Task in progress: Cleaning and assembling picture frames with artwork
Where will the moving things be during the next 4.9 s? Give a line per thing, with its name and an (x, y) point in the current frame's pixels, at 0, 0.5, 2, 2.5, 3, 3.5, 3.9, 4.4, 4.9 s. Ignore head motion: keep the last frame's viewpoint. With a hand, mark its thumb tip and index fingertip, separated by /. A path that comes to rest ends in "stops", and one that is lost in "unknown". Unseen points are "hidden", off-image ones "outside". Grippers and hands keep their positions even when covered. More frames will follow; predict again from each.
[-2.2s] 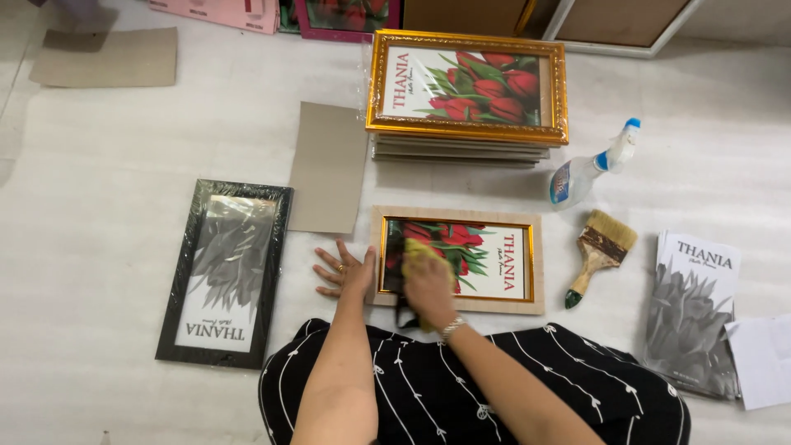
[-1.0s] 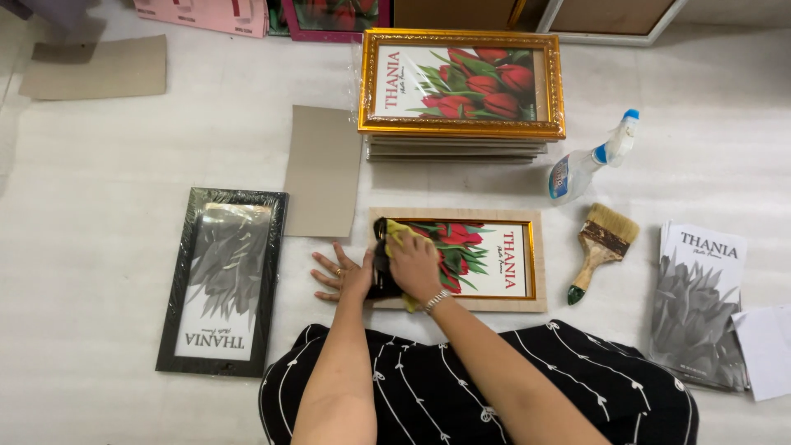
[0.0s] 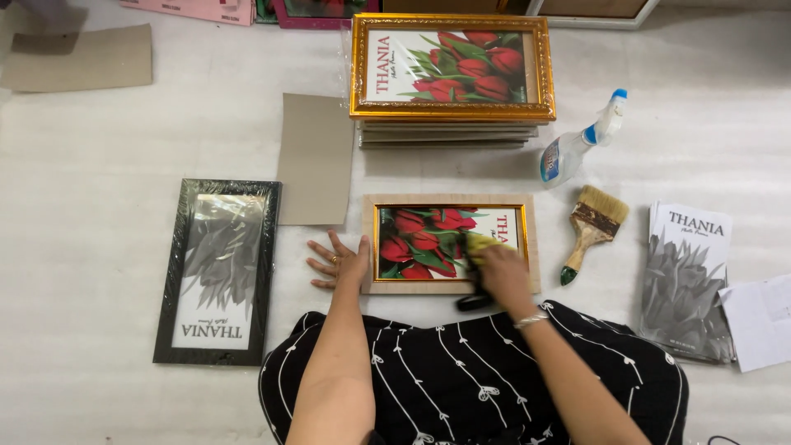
yellow and black cleaning cloth: (478, 260) (394, 262) (491, 254) (402, 246) (449, 239) (468, 238) (433, 233) (410, 233) (482, 233)
right hand: (482, 266)/(474, 254) (397, 271)/(390, 269) (495, 254)/(492, 241) (408, 247)/(402, 237) (451, 239)/(447, 225) (468, 235)/(465, 222) (434, 235)/(431, 221) (414, 230)/(411, 214) (487, 228)/(502, 215)

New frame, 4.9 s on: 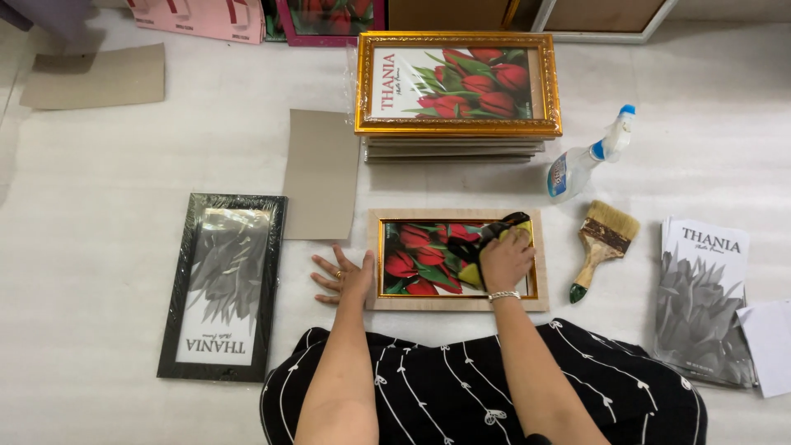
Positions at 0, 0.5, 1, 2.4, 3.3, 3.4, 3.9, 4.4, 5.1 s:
yellow and black cleaning cloth: (488, 247) (395, 270) (484, 267) (402, 276) (396, 278) (412, 281) (483, 279) (429, 277) (391, 263)
right hand: (493, 242)/(509, 229) (404, 269)/(398, 256) (489, 270)/(485, 255) (410, 285)/(401, 279) (397, 286)/(391, 286) (419, 287)/(410, 287) (490, 280)/(485, 268) (435, 275)/(430, 264) (391, 267)/(389, 250)

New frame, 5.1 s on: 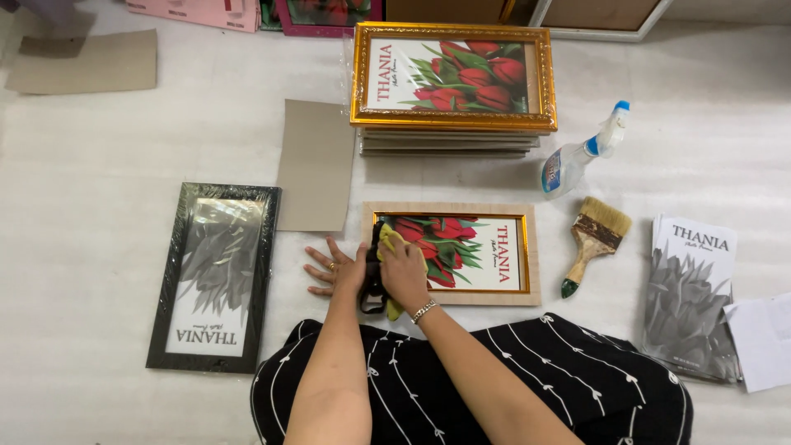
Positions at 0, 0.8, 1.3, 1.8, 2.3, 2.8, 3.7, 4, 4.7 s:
yellow and black cleaning cloth: (384, 257) (419, 250) (486, 248) (407, 246) (454, 249) (499, 263) (476, 287) (484, 249) (458, 243)
right hand: (384, 261)/(383, 244) (421, 251)/(423, 232) (490, 247)/(493, 229) (414, 245)/(420, 226) (460, 246)/(455, 229) (504, 262)/(507, 247) (483, 283)/(476, 277) (493, 241)/(483, 221) (457, 238)/(446, 225)

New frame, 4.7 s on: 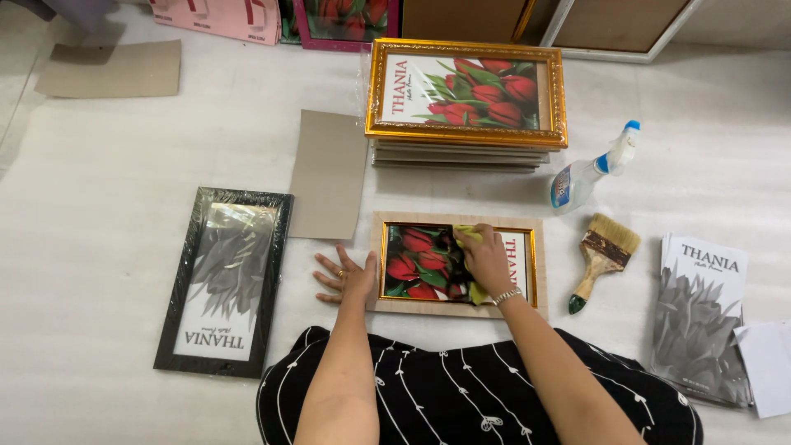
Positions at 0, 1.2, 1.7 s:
yellow and black cleaning cloth: (466, 255) (411, 287) (407, 293)
right hand: (465, 249)/(455, 236) (414, 286)/(404, 277) (406, 294)/(395, 283)

